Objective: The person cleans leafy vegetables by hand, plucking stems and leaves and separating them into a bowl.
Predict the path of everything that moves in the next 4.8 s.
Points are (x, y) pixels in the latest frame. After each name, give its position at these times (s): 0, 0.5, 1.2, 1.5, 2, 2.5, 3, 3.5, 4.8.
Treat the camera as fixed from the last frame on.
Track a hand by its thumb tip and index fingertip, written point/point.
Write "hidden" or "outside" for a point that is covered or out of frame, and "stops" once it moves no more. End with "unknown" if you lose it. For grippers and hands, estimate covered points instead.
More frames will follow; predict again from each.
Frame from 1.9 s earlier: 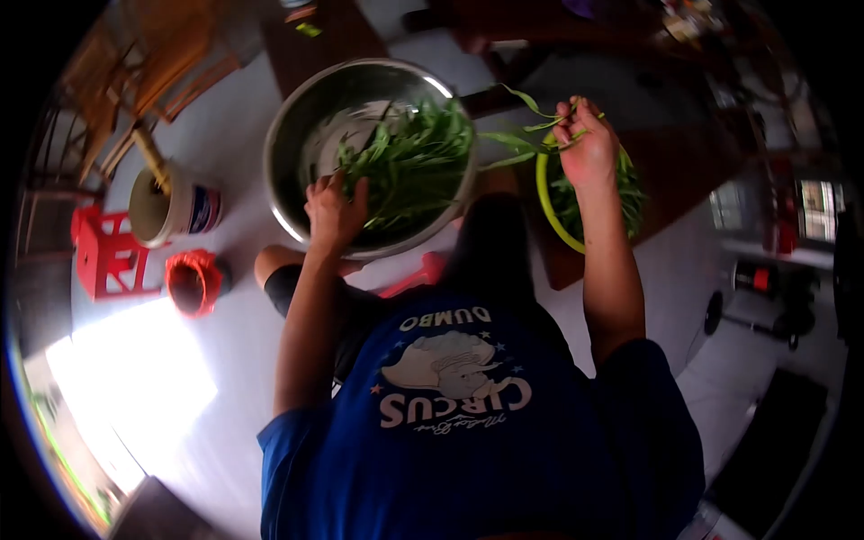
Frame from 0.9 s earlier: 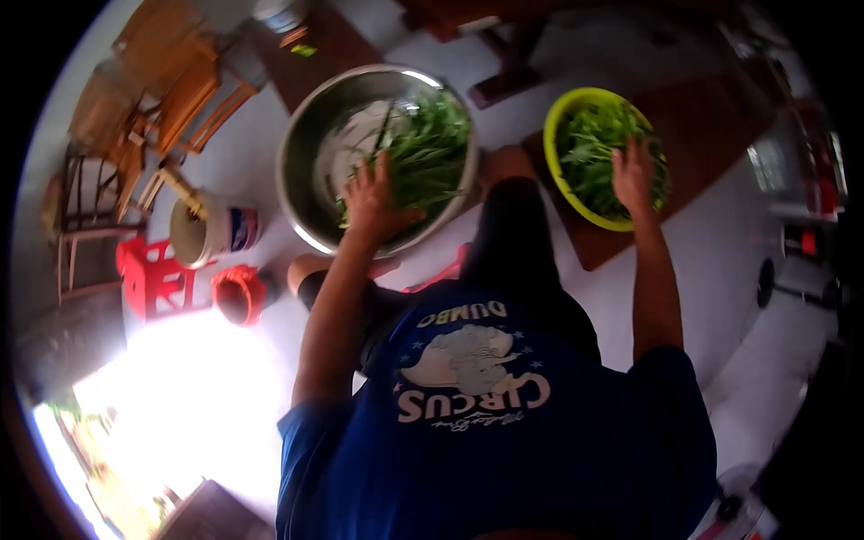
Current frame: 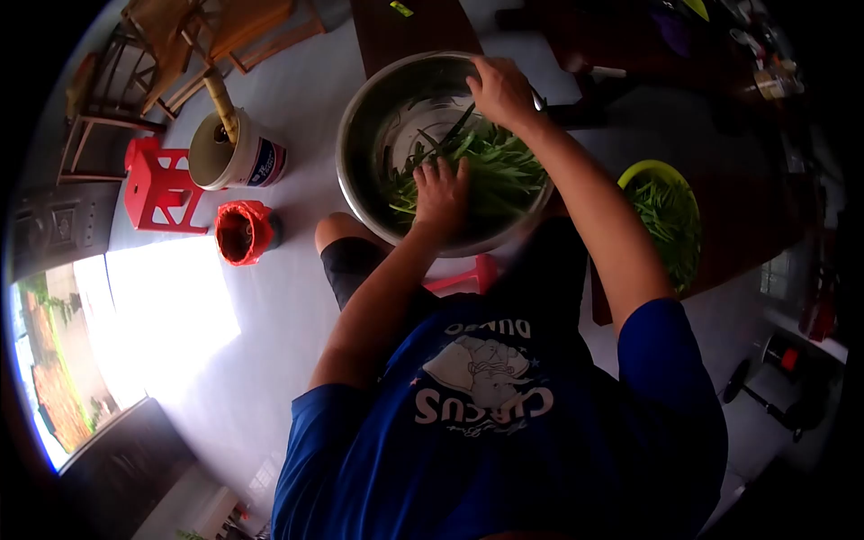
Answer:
pile of leafy greens: (473, 175) (473, 176) (473, 181) (479, 174) (452, 150) (453, 145) (451, 139) (450, 132) (449, 125)
left hand: (458, 191)/(461, 158) (459, 192)/(460, 155) (464, 198)/(465, 166) (461, 196)/(459, 170) (407, 129)/(404, 97) (461, 190)/(459, 152) (466, 218)/(455, 191) (432, 177)/(428, 164) (404, 140)/(387, 125)
right hand: (470, 78)/(476, 63) (444, 58)/(442, 54) (470, 130)/(463, 131) (482, 103)/(481, 96) (519, 177)/(520, 177) (511, 188)/(516, 187) (505, 216)/(509, 214) (509, 213)/(512, 214) (557, 220)/(544, 220)

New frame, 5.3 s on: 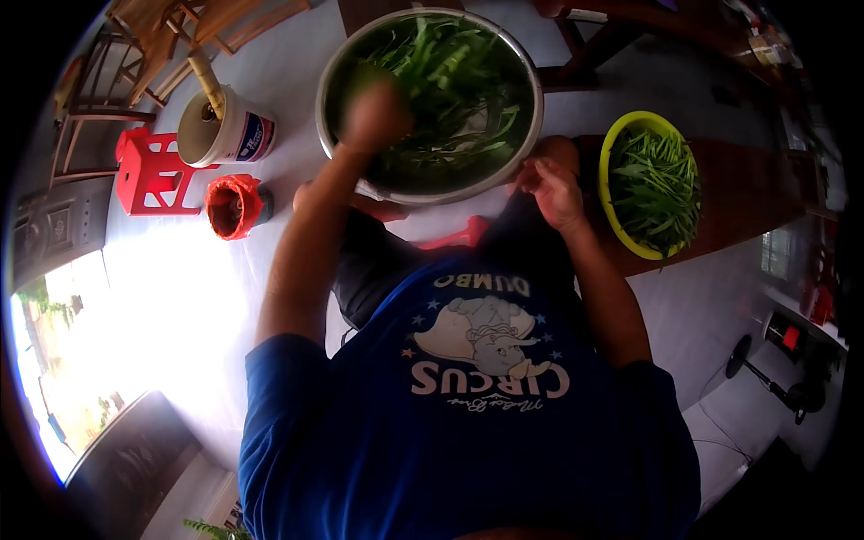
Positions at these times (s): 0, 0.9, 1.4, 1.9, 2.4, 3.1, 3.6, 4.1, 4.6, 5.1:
pile of leafy greens: (435, 88) (437, 94) (436, 97) (435, 101) (429, 102) (432, 102) (439, 101) (445, 101) (450, 108) (448, 108)
left hand: (404, 111)/(393, 100) (404, 110)/(394, 107) (422, 115)/(418, 118) (418, 123)/(417, 119) (407, 133)/(416, 131) (414, 142)/(408, 137) (399, 108)/(362, 55) (396, 101)/(376, 72) (445, 161)/(439, 114) (474, 180)/(451, 130)
right hand: (541, 162)/(528, 163) (542, 161)/(530, 162) (542, 163)/(530, 164) (542, 163)/(529, 163) (538, 163)/(527, 165) (540, 165)/(528, 165) (540, 163)/(528, 165) (539, 161)/(528, 162) (537, 162)/(526, 164) (506, 167)/(505, 159)

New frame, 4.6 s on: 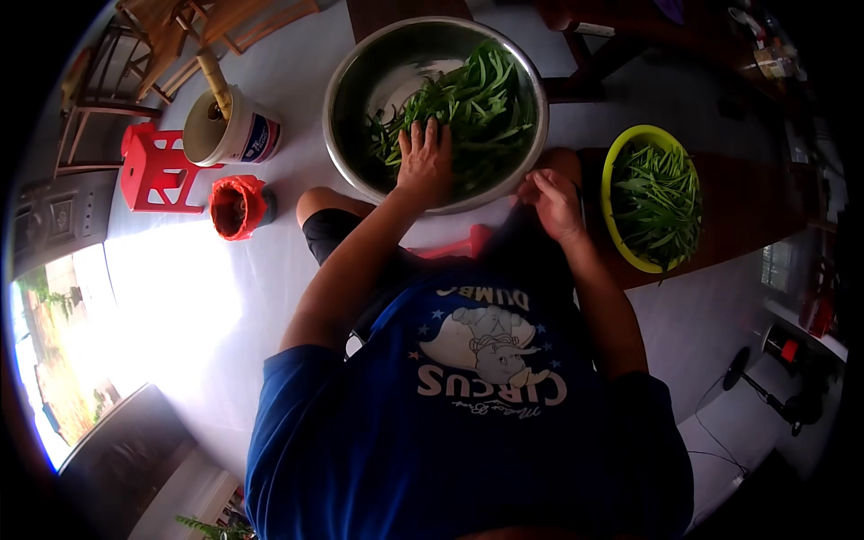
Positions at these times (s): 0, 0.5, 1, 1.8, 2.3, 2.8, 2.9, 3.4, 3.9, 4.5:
pile of leafy greens: (456, 119) (455, 118) (447, 117) (452, 118) (443, 111) (446, 109) (445, 110) (444, 107) (443, 106) (446, 116)
left hand: (450, 172)/(445, 124) (478, 191)/(457, 141) (464, 182)/(464, 169) (415, 124)/(401, 114) (394, 106)/(394, 111) (387, 101)/(396, 109) (390, 100)/(397, 108) (405, 123)/(406, 121) (402, 123)/(409, 121) (415, 128)/(402, 109)
right hand: (541, 174)/(530, 177) (510, 179)/(510, 171) (480, 179)/(470, 167) (444, 184)/(451, 165) (445, 165)/(447, 149) (441, 168)/(439, 140) (443, 168)/(441, 142) (447, 174)/(452, 157) (451, 167)/(458, 153) (450, 164)/(457, 150)

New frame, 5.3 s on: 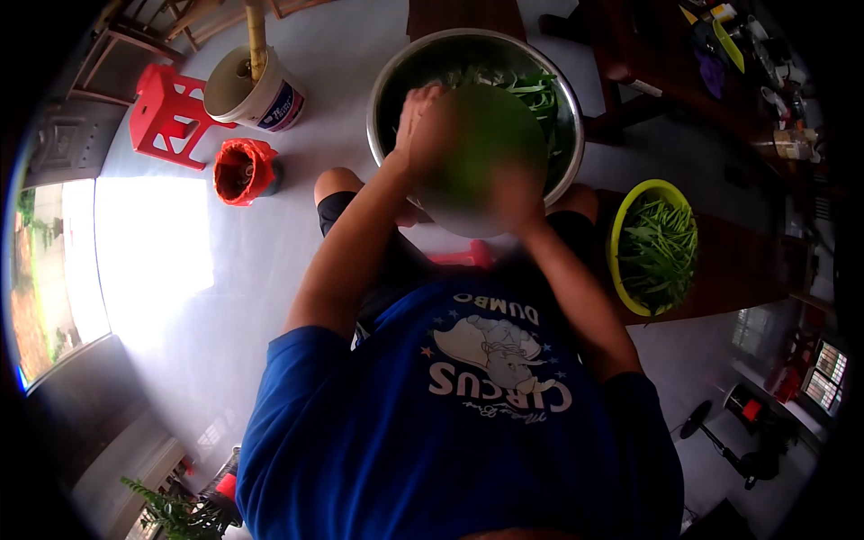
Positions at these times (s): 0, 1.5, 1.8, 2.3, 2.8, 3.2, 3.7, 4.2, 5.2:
left hand: (469, 109)/(453, 93) (456, 101)/(457, 96) (453, 134)/(461, 100) (458, 130)/(435, 89) (473, 200)/(487, 123) (409, 64)/(401, 69) (397, 91)/(370, 79) (395, 97)/(374, 91) (389, 95)/(372, 92)
right hand: (492, 181)/(491, 169) (537, 151)/(540, 148) (559, 144)/(561, 130) (568, 171)/(569, 158) (564, 153)/(573, 144) (566, 135)/(584, 121) (565, 134)/(594, 120) (564, 141)/(591, 124) (563, 135)/(587, 120)

